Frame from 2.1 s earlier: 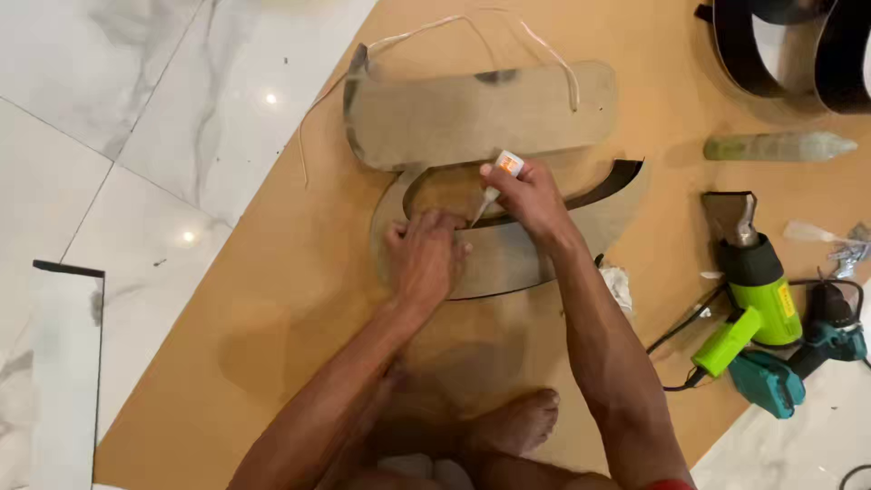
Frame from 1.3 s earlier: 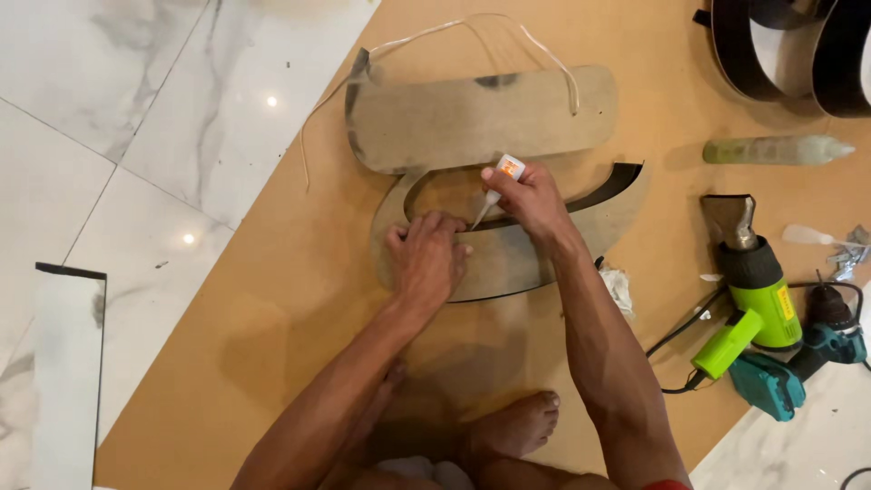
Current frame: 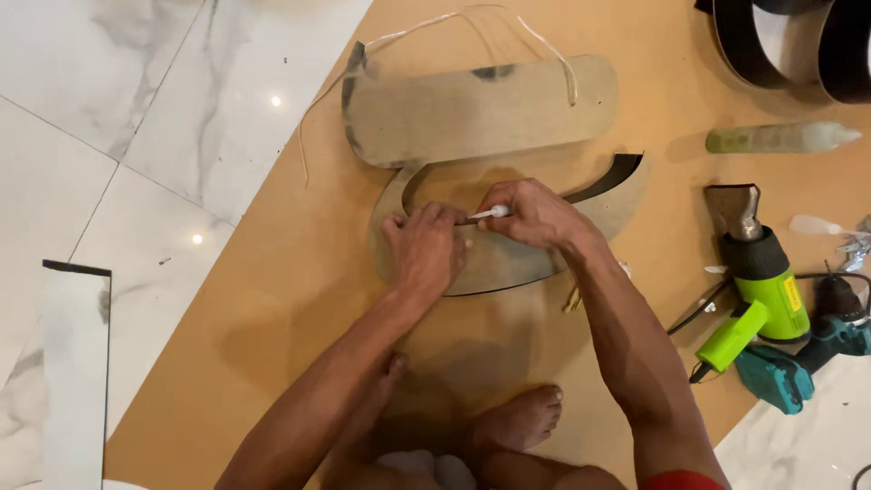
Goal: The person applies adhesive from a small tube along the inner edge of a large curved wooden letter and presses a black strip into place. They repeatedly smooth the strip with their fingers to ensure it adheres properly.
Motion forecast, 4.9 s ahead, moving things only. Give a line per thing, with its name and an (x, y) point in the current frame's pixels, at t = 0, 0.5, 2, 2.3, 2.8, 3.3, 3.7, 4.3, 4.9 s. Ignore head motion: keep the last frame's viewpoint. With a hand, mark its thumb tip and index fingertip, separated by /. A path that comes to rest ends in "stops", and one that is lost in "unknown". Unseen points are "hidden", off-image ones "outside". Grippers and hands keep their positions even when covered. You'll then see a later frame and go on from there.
left hand: (465, 236)/(465, 223) (469, 243)/(454, 195) (467, 260)/(460, 202) (443, 244)/(426, 188) (447, 254)/(428, 192) (403, 230)/(399, 214) (375, 157)/(357, 150) (343, 151)/(403, 109) (353, 149)/(390, 111)

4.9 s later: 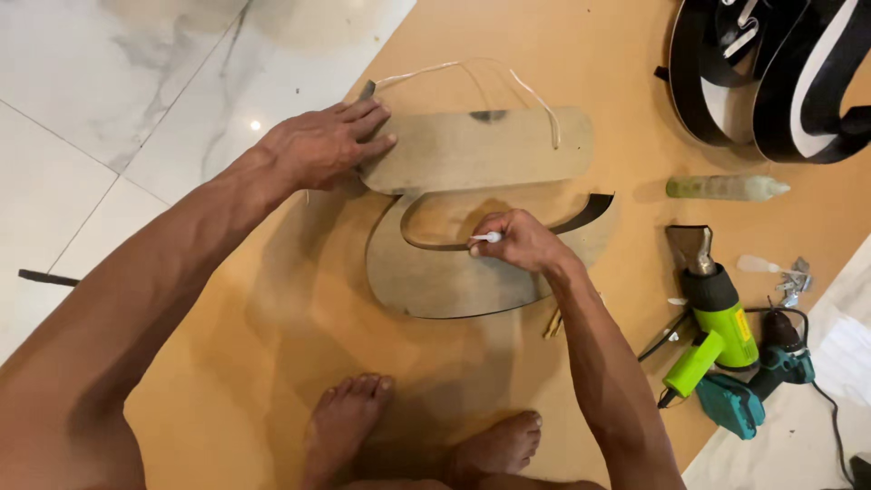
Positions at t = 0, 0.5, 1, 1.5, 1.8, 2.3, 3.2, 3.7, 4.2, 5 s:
large curved wooden letter with black edging: (476, 170) (474, 168) (475, 170) (476, 174) (472, 173) (475, 173) (483, 133) (488, 133) (484, 129) (486, 122)
small white glue tube: (491, 237) (491, 238) (503, 241) (523, 313) (498, 367) (486, 379) (471, 251) (489, 265) (483, 266) (486, 287)
left hand: (353, 175)/(391, 143) (446, 281)/(444, 244) (458, 278)/(461, 243) (454, 281)/(461, 247) (452, 279)/(455, 244) (358, 143)/(408, 126) (406, 246)/(404, 185) (430, 262)/(431, 192) (444, 253)/(450, 210) (442, 258)/(446, 208)
right hand: (474, 257)/(473, 253) (474, 256)/(471, 252) (480, 246)/(484, 227) (493, 297)/(502, 283) (467, 359)/(485, 342) (455, 373)/(457, 364) (442, 252)/(448, 242) (469, 260)/(473, 251) (460, 264)/(469, 245) (482, 298)/(483, 278)

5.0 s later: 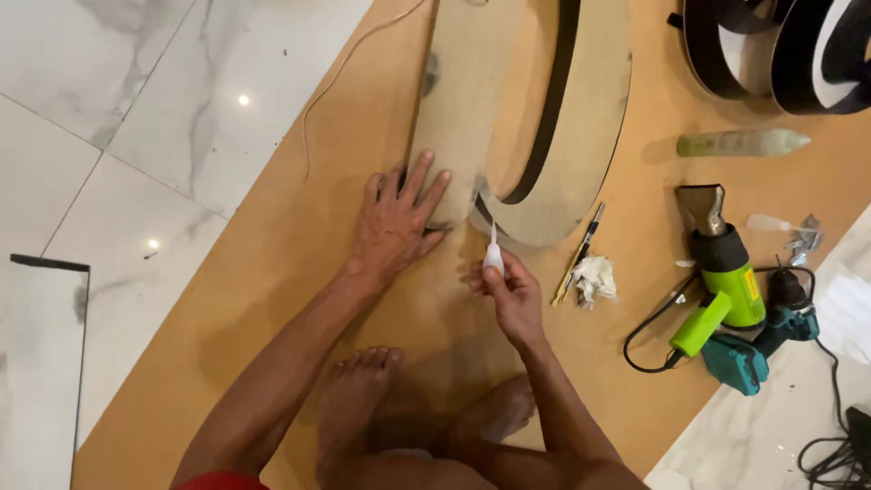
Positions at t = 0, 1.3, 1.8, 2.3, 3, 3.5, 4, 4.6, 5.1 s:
large curved wooden letter with black edging: (490, 82) (493, 105) stops
small white glue tube: (493, 257) (494, 261) (494, 260) (494, 261) (494, 261) (497, 265) (495, 239) (486, 232) (486, 233)
right hand: (490, 269)/(490, 248) (499, 266)/(499, 260) (498, 262)/(498, 257) (494, 265)/(500, 258) (494, 263)/(499, 260) (500, 268)/(502, 264) (467, 239)/(475, 243) (458, 218)/(467, 209) (456, 222)/(467, 210)

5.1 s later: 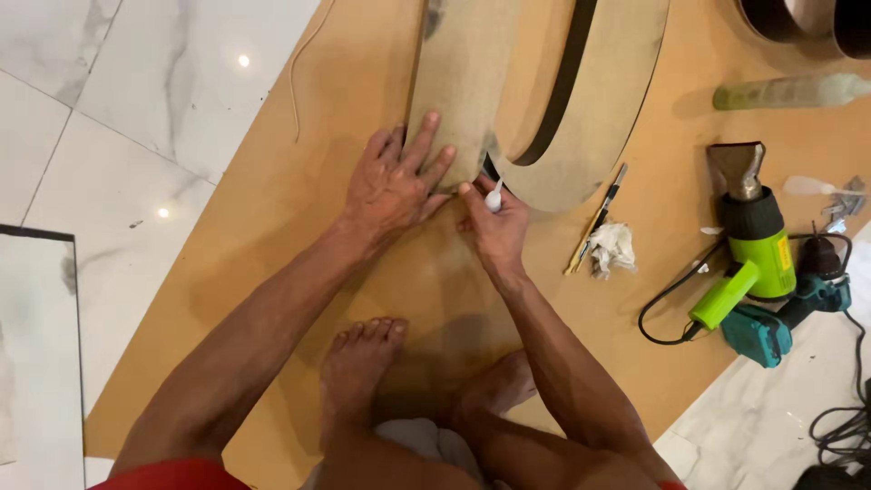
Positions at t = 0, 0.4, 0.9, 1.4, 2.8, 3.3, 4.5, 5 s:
large curved wooden letter with black edging: (501, 52) (500, 51) (500, 49) (497, 51) (500, 39) (499, 37) (508, 33) (500, 42)
small white glue tube: (494, 199) (493, 199) (494, 198) (495, 197) (493, 196) (492, 196) (527, 238) (581, 247)
left hand: (446, 192)/(455, 154) (443, 199)/(456, 150) (459, 191)/(460, 143) (459, 203)/(456, 137) (368, 177)/(410, 123) (384, 176)/(387, 152) (447, 203)/(460, 138) (503, 168)/(499, 166)
right hand: (461, 186)/(473, 173) (461, 185)/(471, 173) (460, 185)/(470, 174) (465, 186)/(472, 176) (461, 185)/(471, 175) (459, 184)/(470, 173) (500, 223)/(501, 214) (555, 223)/(560, 214)

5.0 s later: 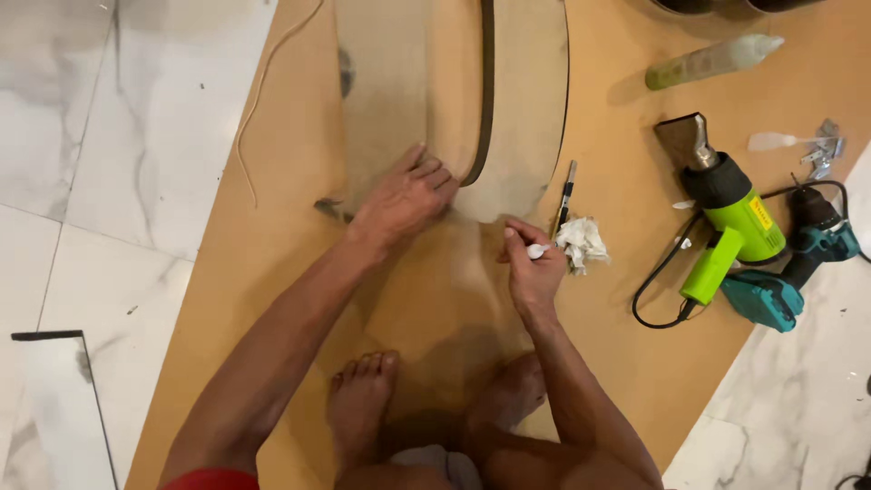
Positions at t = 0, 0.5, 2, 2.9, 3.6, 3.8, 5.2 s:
large curved wooden letter with black edging: (415, 82) (406, 82) (408, 122) (404, 122) (401, 121) (400, 123) (389, 123)
small white glue tube: (538, 250) (563, 202) (537, 224) (459, 230) (470, 245) (470, 249) (562, 225)
left hand: (449, 191)/(446, 190) (477, 234)/(460, 173) (358, 268)/(386, 205) (413, 237)/(433, 203) (411, 270)/(436, 213) (409, 271)/(436, 215) (491, 266)/(501, 223)
right hand: (508, 233)/(511, 223) (534, 182)/(546, 175) (518, 200)/(524, 190) (444, 223)/(443, 211) (455, 235)/(453, 227) (454, 238)/(453, 228) (528, 221)/(533, 213)

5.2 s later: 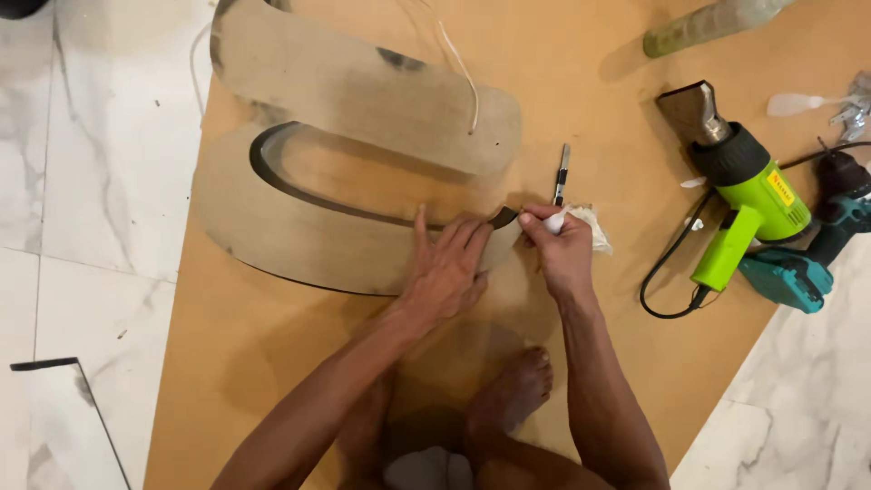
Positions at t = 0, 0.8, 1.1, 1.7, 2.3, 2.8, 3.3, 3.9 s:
small white glue tube: (555, 222) (550, 223) (551, 223) (548, 226) (548, 226) (568, 179) (550, 160) (536, 163)
left hand: (481, 270)/(489, 225) (478, 271)/(491, 224) (473, 277)/(489, 229) (433, 292)/(435, 224) (423, 292)/(433, 228) (370, 297)/(410, 219) (228, 229)/(151, 198) (195, 200)/(171, 169)
right hand: (521, 218)/(526, 208) (518, 219)/(519, 211) (521, 218)/(523, 212) (517, 218)/(520, 211) (515, 220)/(518, 211) (553, 186)/(550, 165) (533, 162)/(555, 140) (545, 213)/(555, 208)

